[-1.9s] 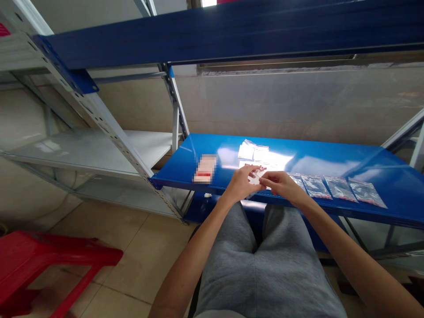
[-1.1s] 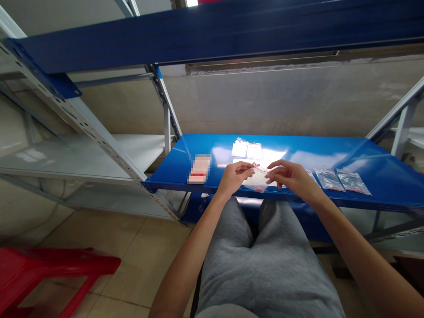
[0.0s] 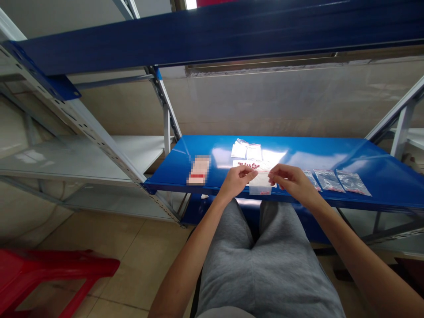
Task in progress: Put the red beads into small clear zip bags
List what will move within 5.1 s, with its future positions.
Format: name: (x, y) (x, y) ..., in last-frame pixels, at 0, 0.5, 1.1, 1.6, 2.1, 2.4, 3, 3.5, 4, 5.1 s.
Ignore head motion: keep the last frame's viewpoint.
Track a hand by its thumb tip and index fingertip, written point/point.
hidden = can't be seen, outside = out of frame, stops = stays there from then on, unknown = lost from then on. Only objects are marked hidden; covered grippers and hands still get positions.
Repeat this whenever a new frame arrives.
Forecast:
small clear zip bag: (260, 183) (262, 186) (261, 187) (264, 192) (289, 190) (335, 191) (374, 182) (375, 183) (377, 181) (374, 184)
left hand: (259, 172)/(256, 175) (260, 172)/(256, 178) (263, 177)/(261, 180) (262, 184)/(262, 183) (287, 188)/(282, 188) (331, 182)/(329, 182) (372, 181)/(367, 169) (371, 187)/(365, 183) (372, 186)/(368, 181) (254, 155)/(252, 156)
right hand: (267, 175)/(270, 181) (263, 175)/(265, 181) (260, 179)/(263, 184) (262, 183)/(265, 188) (292, 185)/(287, 181) (337, 196)/(340, 186) (382, 185)/(373, 182) (385, 186)/(374, 182) (384, 180)/(377, 176) (260, 154)/(260, 149)

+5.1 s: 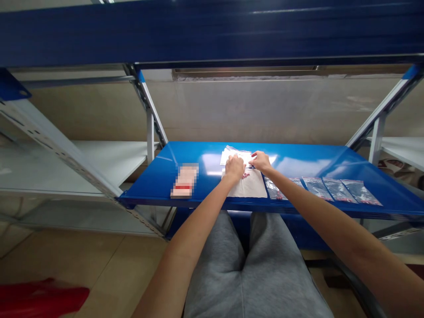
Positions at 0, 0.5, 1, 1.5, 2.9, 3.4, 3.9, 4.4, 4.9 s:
small clear zip bag: (245, 160) (249, 169) (253, 188) (251, 190) (230, 187) stops
left hand: (245, 164)/(242, 164) (247, 171)/(246, 163) (254, 189)/(248, 172) (258, 195)/(246, 177) (234, 189)/(225, 179) (233, 190)/(225, 181) (235, 192)/(228, 181) (234, 192)/(227, 182) (238, 192)/(231, 181)
right hand: (250, 162)/(251, 158) (252, 174)/(255, 163) (258, 181)/(262, 180) (253, 191)/(255, 191) (241, 180)/(237, 178) (238, 179)/(237, 180) (233, 181)/(233, 185) (239, 183)/(237, 183) (231, 183)/(234, 189)

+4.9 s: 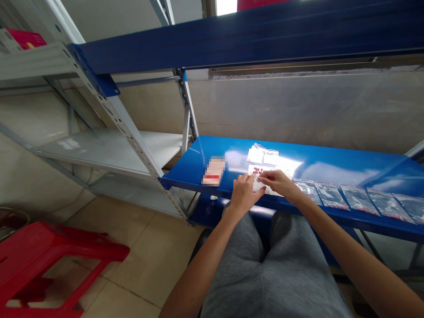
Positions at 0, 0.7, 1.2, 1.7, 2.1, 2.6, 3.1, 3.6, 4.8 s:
left hand: (264, 187)/(257, 176) (261, 185)/(254, 176) (260, 183)/(253, 174) (258, 182)/(251, 176) (258, 182)/(251, 175) (257, 181)/(251, 176) (256, 181)/(251, 175) (257, 181)/(251, 176) (265, 186)/(258, 175)
right hand: (259, 177)/(261, 184) (263, 175)/(262, 177) (258, 172)/(257, 174) (257, 173)/(254, 175) (252, 171)/(252, 175) (255, 171)/(254, 171) (256, 169)/(254, 172) (256, 170)/(254, 172) (258, 179)/(259, 186)

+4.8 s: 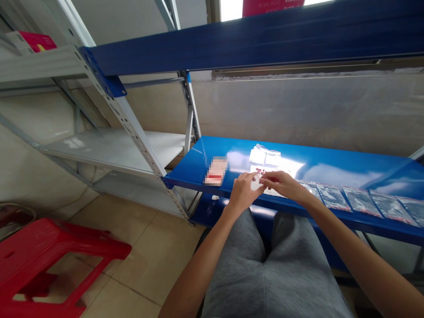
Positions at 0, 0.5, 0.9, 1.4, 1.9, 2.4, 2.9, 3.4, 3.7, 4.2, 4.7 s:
small clear zip bag: (257, 184) (267, 195) (274, 191) (278, 193) (282, 195) (278, 200) (276, 201) (273, 203) (286, 196) (306, 165) (305, 169)
left hand: (267, 186)/(260, 175) (267, 180)/(267, 182) (270, 181)/(269, 182) (271, 183)/(269, 186) (277, 189)/(274, 190) (278, 191)/(277, 193) (277, 192)/(277, 193) (279, 193)/(279, 195) (280, 188)/(275, 175) (301, 169)/(295, 157) (299, 174)/(297, 169)
right hand: (260, 179)/(261, 186) (277, 184)/(277, 185) (285, 186)/(286, 193) (287, 187)/(288, 191) (285, 189)/(287, 195) (280, 192)/(281, 197) (281, 193)/(282, 200) (280, 194)/(277, 195) (283, 192)/(283, 193) (308, 165)/(310, 159) (307, 172)/(304, 169)

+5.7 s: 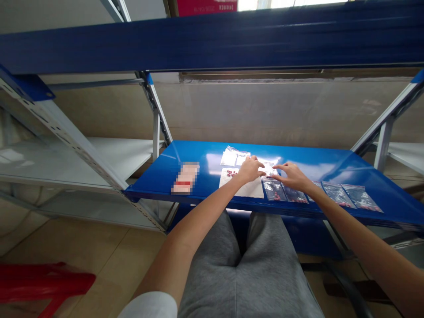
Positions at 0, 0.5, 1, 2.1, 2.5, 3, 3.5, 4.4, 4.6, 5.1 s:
small clear zip bag: (229, 157) (230, 157) (233, 150) (225, 177) (227, 179) (227, 183) stops
left hand: (265, 173)/(264, 168) (225, 159)/(223, 156) (227, 156)/(228, 155) (234, 183)/(224, 169) (234, 183)/(226, 172) (233, 186)/(225, 174) (233, 187)/(226, 175) (238, 188)/(233, 175) (237, 188)/(230, 169) (235, 185)/(228, 168)
right hand: (271, 175)/(271, 169) (248, 162)/(247, 162) (234, 153)/(237, 152) (223, 175)/(227, 179) (226, 178)/(229, 181) (251, 174)/(250, 173) (244, 178)/(241, 178) (239, 175)/(237, 177) (245, 175)/(244, 176) (243, 175)/(243, 176)

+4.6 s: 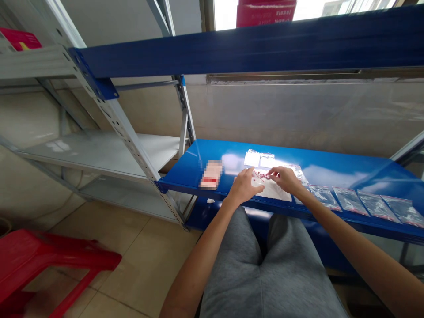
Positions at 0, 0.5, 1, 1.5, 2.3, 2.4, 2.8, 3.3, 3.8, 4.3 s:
right hand: (270, 175)/(268, 176) (268, 175)/(267, 176) (268, 175)/(267, 176) (258, 174)/(258, 177) (262, 177)/(256, 174) (265, 174)/(259, 173) (269, 177)/(268, 177) (263, 172)/(262, 175) (270, 175)/(269, 176) (271, 177)/(269, 178)

